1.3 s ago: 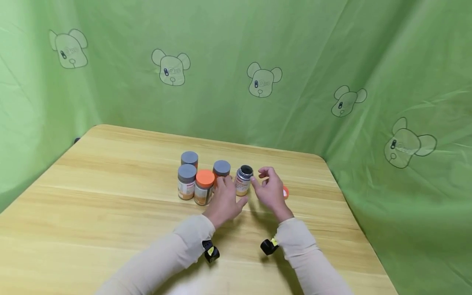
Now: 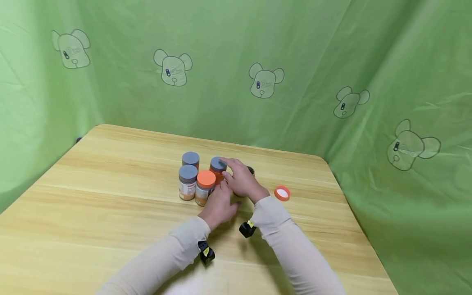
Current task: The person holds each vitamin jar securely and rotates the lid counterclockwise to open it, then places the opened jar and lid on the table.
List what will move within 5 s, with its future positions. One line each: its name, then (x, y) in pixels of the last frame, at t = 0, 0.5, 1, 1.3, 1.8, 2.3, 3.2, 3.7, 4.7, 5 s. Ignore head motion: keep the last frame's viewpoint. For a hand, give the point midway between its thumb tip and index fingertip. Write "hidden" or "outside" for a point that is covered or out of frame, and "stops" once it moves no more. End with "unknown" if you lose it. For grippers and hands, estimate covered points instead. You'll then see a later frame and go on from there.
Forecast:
orange vitamin jar: (217, 175) (219, 179) (225, 184) (228, 185) (231, 190) (230, 193) stops
grey lid with orange inner rim: (218, 164) (218, 166) (225, 171) (230, 171) (236, 177) (237, 181) (239, 182) stops
left hand: (246, 191) (242, 201) (237, 198) (238, 195) (243, 189) (246, 189) (245, 194) stops
right hand: (233, 164) (228, 168) (234, 170) (239, 171) (243, 175) (244, 179) (246, 179) (247, 181) stops

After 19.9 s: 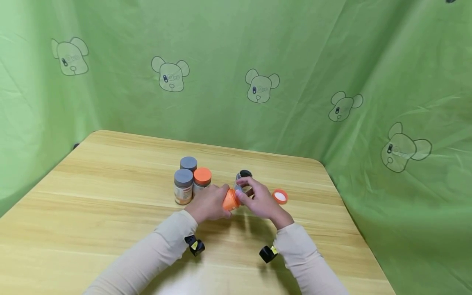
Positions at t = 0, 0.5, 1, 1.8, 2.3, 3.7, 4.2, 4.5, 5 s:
grey lid with orange inner rim: (239, 192) (239, 192) (239, 193) (239, 193) (239, 193) (242, 192) (254, 197) (262, 198) (260, 205)
right hand: (247, 187) (247, 189) (246, 190) (245, 189) (246, 190) (249, 189) (260, 194) (268, 196) (270, 205)

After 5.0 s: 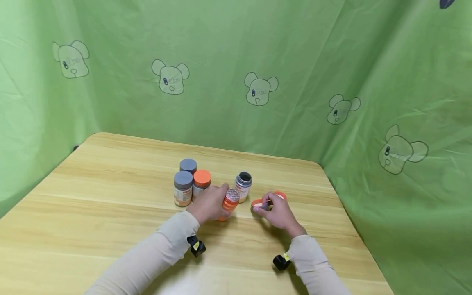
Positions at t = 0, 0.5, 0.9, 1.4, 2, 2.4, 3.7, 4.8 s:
orange vitamin jar: (229, 204) (228, 204) (232, 202) (233, 200) (234, 196) (235, 192) (235, 190) (232, 189)
grey lid with orange inner rim: (259, 206) (256, 208) (255, 207) (255, 204) (253, 198) (253, 195) (254, 191) hidden
left hand: (241, 202) (243, 198) (243, 199) (243, 196) (244, 192) (245, 190) (248, 185) (234, 193)
right hand: (270, 206) (267, 213) (268, 214) (267, 210) (265, 204) (265, 200) (265, 195) (255, 177)

